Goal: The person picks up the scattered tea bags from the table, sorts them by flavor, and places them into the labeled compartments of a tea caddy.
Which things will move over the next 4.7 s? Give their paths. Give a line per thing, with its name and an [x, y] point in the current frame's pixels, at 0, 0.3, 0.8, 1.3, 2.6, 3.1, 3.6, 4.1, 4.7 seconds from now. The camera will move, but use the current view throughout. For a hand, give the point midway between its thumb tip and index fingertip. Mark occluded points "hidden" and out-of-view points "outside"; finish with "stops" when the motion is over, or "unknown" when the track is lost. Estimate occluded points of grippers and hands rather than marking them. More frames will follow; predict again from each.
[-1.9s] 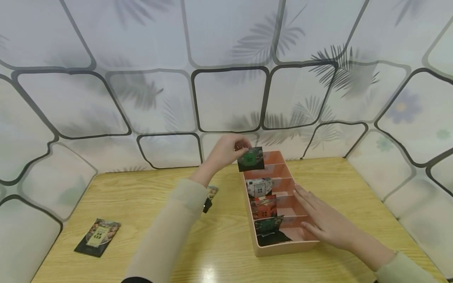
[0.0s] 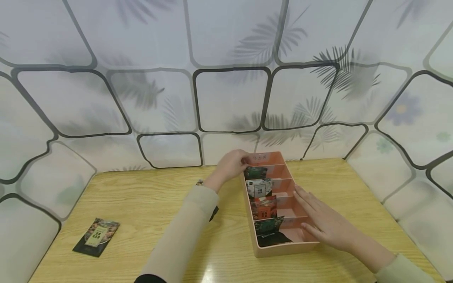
black tea bag with yellow label: [207, 195] [207, 195] [207, 195] [207, 195] [207, 195] [205, 195] [205, 196] [212, 191] [217, 176]
left hand: [249, 164] [245, 162] [228, 163] [213, 170] [204, 186] [203, 187] [203, 183] [207, 178] [212, 166]

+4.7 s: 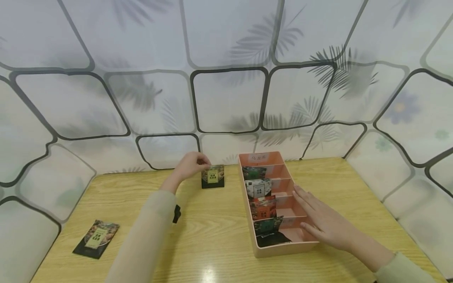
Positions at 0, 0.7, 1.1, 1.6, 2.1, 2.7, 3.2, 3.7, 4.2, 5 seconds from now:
black tea bag with yellow label: [213, 176] [222, 160] [232, 151] [246, 149] [252, 150] [252, 159] stops
left hand: [211, 166] [219, 151] [229, 143] [242, 141] [248, 141] [248, 152] [247, 157] [244, 158] [230, 153] [185, 160]

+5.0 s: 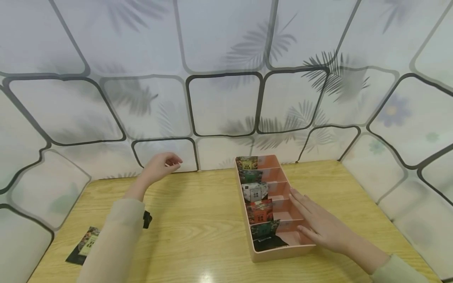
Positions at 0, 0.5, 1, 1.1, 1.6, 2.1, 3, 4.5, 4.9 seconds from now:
black tea bag with yellow label: [86, 244] [86, 244] [86, 244] [86, 244] [86, 244] [86, 244] [90, 248] [96, 242] [107, 233]
left hand: [181, 164] [158, 173] [133, 184] [128, 186] [108, 206] [99, 215] [96, 231] [106, 223] [115, 214]

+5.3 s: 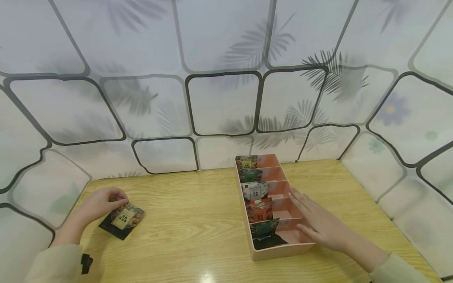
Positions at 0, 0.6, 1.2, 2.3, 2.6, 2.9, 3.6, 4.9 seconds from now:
black tea bag with yellow label: [122, 219] [159, 200] [190, 180] [221, 162] [229, 157] [233, 154] [246, 152] [248, 163]
left hand: [129, 202] [161, 184] [189, 167] [218, 151] [225, 146] [230, 143] [241, 142] [242, 158]

